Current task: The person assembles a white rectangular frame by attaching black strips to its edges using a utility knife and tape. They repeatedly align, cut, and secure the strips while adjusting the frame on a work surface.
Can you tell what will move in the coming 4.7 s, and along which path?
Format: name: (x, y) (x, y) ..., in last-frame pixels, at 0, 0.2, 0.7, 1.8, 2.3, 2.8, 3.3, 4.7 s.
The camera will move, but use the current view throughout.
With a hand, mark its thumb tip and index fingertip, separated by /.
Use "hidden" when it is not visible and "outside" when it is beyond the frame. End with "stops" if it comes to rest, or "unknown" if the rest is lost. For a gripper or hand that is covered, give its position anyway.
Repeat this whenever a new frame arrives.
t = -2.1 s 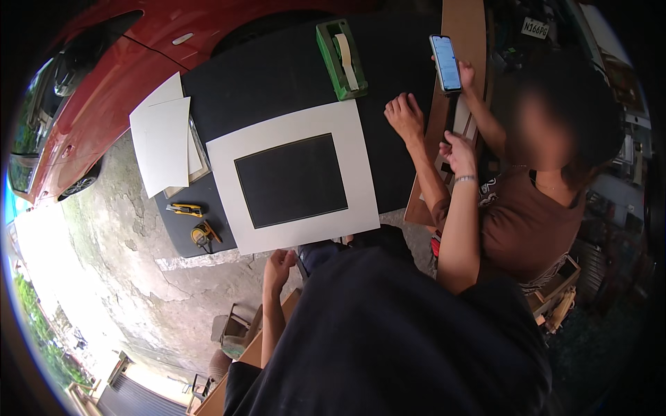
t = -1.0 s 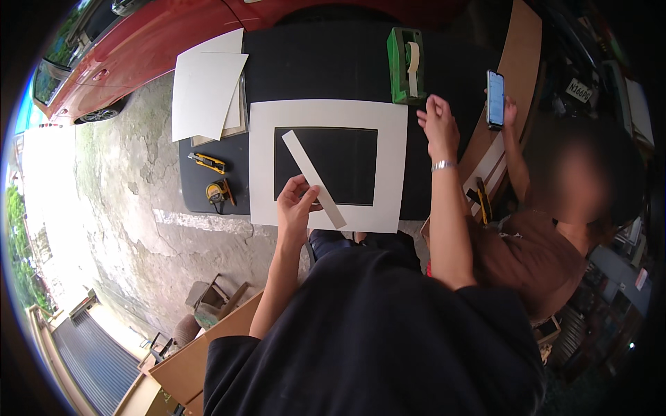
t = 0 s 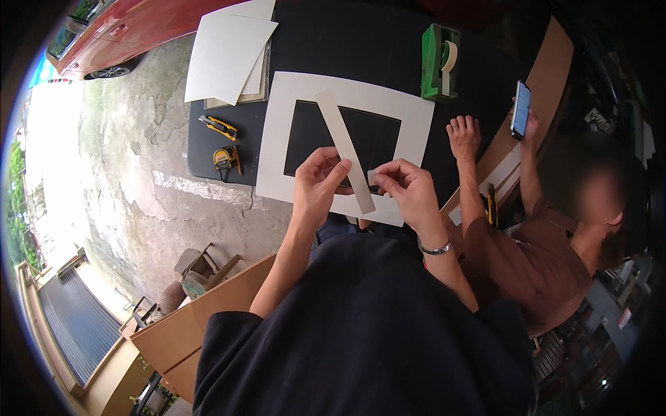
black strip with white back: (347, 152) (357, 149) (360, 144) (330, 154) (330, 162) (352, 167) (361, 173) (365, 185)
small piece of masking tape: (373, 177) (375, 175) (377, 172) (356, 178) (354, 184) (371, 195) (378, 203) (369, 210)
small piece of masking tape: hidden hidden hidden hidden (447, 96) (378, 146) (364, 151) (378, 166)
left hand: (348, 160)/(348, 154) (357, 160)/(357, 151) (361, 156)/(363, 148) (335, 154)/(328, 145) (321, 148)/(321, 144) (349, 160)/(340, 133) (360, 167)/(351, 139) (371, 167)/(371, 172)
right hand: (375, 177)/(375, 172) (378, 171)/(378, 172) (379, 169)/(381, 170) (453, 87)/(449, 90) (446, 100)/(449, 102) (381, 142)/(380, 136) (367, 143)/(369, 146) (378, 188)/(374, 181)

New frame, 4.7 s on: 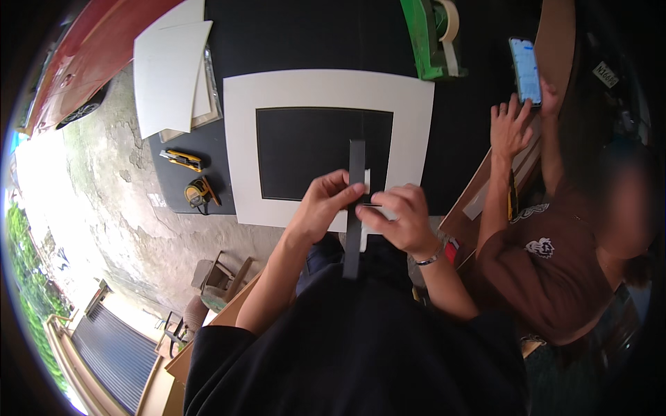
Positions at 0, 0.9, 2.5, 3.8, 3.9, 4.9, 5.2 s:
white rectangular mat frame: (324, 154) (322, 160) (322, 166) stops
black strip with white back: (355, 208) (347, 172) (348, 179) (371, 184) (373, 184) (384, 183) (382, 183)
small piece of masking tape: (364, 240) (358, 206) (362, 202) (378, 215) (379, 215) hidden hidden
small piece of masking tape: (367, 181) (360, 160) (351, 149) (384, 172) (386, 172) (395, 168) (394, 167)
left hand: (358, 183)/(360, 188) (350, 162)/(341, 174) (347, 152)/(343, 145) (374, 171)/(367, 176) (374, 171)/(368, 176) (381, 168)/(376, 173) (381, 168)/(378, 173)
right hand: (372, 208)/(365, 206) (390, 169)/(428, 166) (420, 168)/(421, 167) (427, 174)/(425, 168) stops

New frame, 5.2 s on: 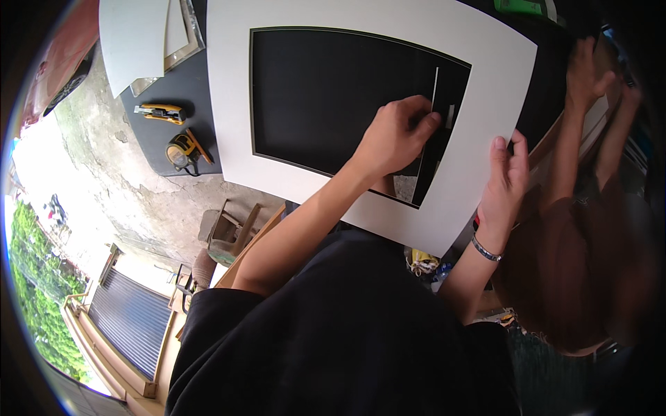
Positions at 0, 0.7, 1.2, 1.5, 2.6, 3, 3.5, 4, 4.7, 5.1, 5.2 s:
white rectangular mat frame: (354, 109) (355, 111) (358, 111) (356, 111) (354, 106) (349, 101) (345, 45) hidden hidden hidden hidden
black strip with white back: (435, 137) (438, 138) (424, 108) (423, 111) (424, 109) (439, 108) stops
small piece of masking tape: (451, 116) (455, 114) (447, 79) hidden hidden (447, 77) stops
left hand: (437, 116)/(428, 121) (441, 116)/(434, 119) (431, 77)/(425, 60) (451, 64)/(454, 54) (435, 61)/(442, 60) (263, 190)/(249, 189) (266, 204)/(265, 171) (134, 279)/(115, 238) unknown
right hand: (503, 137)/(498, 126) (505, 140)/(498, 129) (513, 146)/(502, 133) (515, 149)/(498, 142) (509, 137)/(494, 122) (508, 140)/(494, 122) (585, 192)/(589, 141) (625, 230)/(648, 172) (569, 254)/(609, 185) unknown

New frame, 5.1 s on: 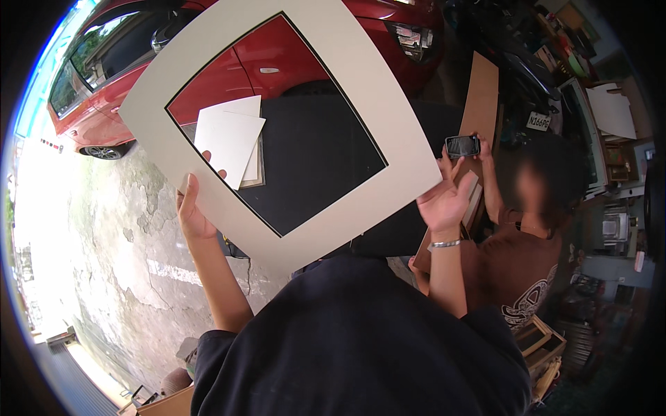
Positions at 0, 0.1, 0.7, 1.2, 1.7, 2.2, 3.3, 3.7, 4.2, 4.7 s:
white rectangular mat frame: (279, 123) (282, 125) (302, 148) (308, 161) (314, 172) (315, 174) (316, 188) (319, 186) (331, 193) (332, 196)
left hand: (191, 176)/(194, 155) (191, 174)/(195, 154) (209, 163)/(219, 148) (220, 188)/(227, 177) (249, 229)/(256, 216) (248, 231)/(255, 216) (244, 230)/(250, 224) (246, 229)/(252, 222) (270, 280)/(276, 264) (288, 289)/(291, 270)
right hand: (476, 175)/(431, 154) (482, 172)/(436, 157) (400, 199)/(386, 191) (404, 206)/(389, 196) (410, 222)/(395, 210) (412, 228)/(396, 213) (425, 222)/(394, 214) (422, 224)/(399, 213) (428, 232)/(410, 214) (433, 233)/(413, 219)

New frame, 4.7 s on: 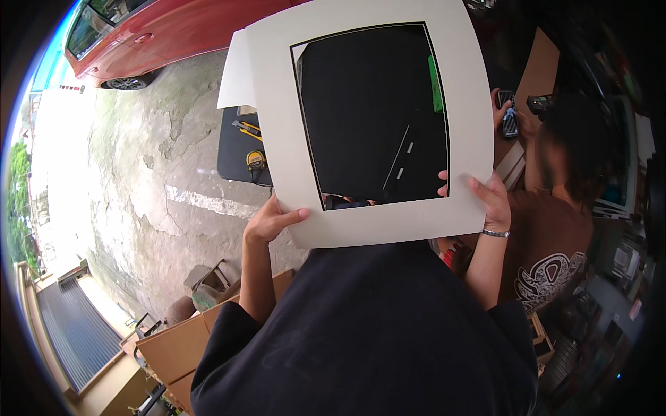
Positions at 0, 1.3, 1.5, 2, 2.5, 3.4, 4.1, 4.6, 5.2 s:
white rectangular mat frame: (374, 116) (263, 117) (262, 124) (262, 119) (270, 114) (329, 112) (354, 126) stops
black strip with white back: (401, 159) (401, 159) (399, 152) (397, 148) (392, 151) (450, 129) (415, 107) (378, 146) (354, 169)
small piece of masking tape: (400, 174) (400, 174) hidden hidden hidden hidden (450, 123) (406, 166) (379, 189)
small piece of masking tape: (410, 148) (410, 148) (408, 143) (400, 139) (384, 144) hidden (409, 138) (368, 165) (346, 181)
left hand: (309, 212)/(315, 193) (200, 176)/(206, 168) (200, 183)/(206, 175) (201, 183)/(207, 175) (204, 177)/(209, 169) (257, 145)/(266, 141) (342, 147)/(356, 148) (343, 168)/(344, 170) (333, 181)/(332, 182)
right hand: (475, 178)/(455, 159) (401, 156)/(412, 159) (393, 159)/(408, 156) (395, 159)/(404, 152) (398, 157)/(398, 153) (444, 154)/(443, 146) (425, 139)/(425, 134) (449, 167)/(434, 160) (396, 186)/(399, 182)

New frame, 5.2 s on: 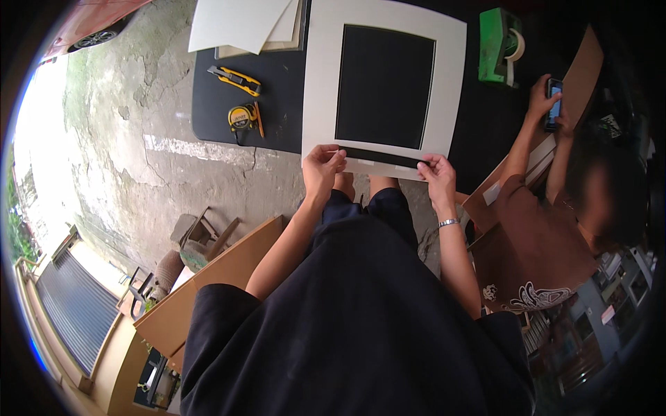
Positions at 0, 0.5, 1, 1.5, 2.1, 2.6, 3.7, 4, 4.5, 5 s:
black strip with white back: (382, 157) (379, 149) (380, 150) (378, 150) (378, 149) (378, 150) (377, 152) (377, 152) (380, 151) (475, 133)
small piece of masking tape: (402, 168) (397, 158) (400, 160) (399, 161) (398, 161) (399, 161) (396, 164) (396, 163) (435, 156) (470, 150)
small piece of masking tape: (366, 163) (363, 154) (364, 155) (364, 155) (363, 155) (365, 154) (363, 157) (362, 156) (419, 131) (467, 112)
right hand: (419, 163)/(423, 159) (416, 154)/(424, 151) (420, 154)/(426, 153) (420, 154)/(425, 154) (420, 154)/(425, 153) (419, 155)/(424, 155) (417, 158)/(423, 158) (418, 156)/(424, 156) (425, 162)/(425, 161) (480, 169)/(480, 165)

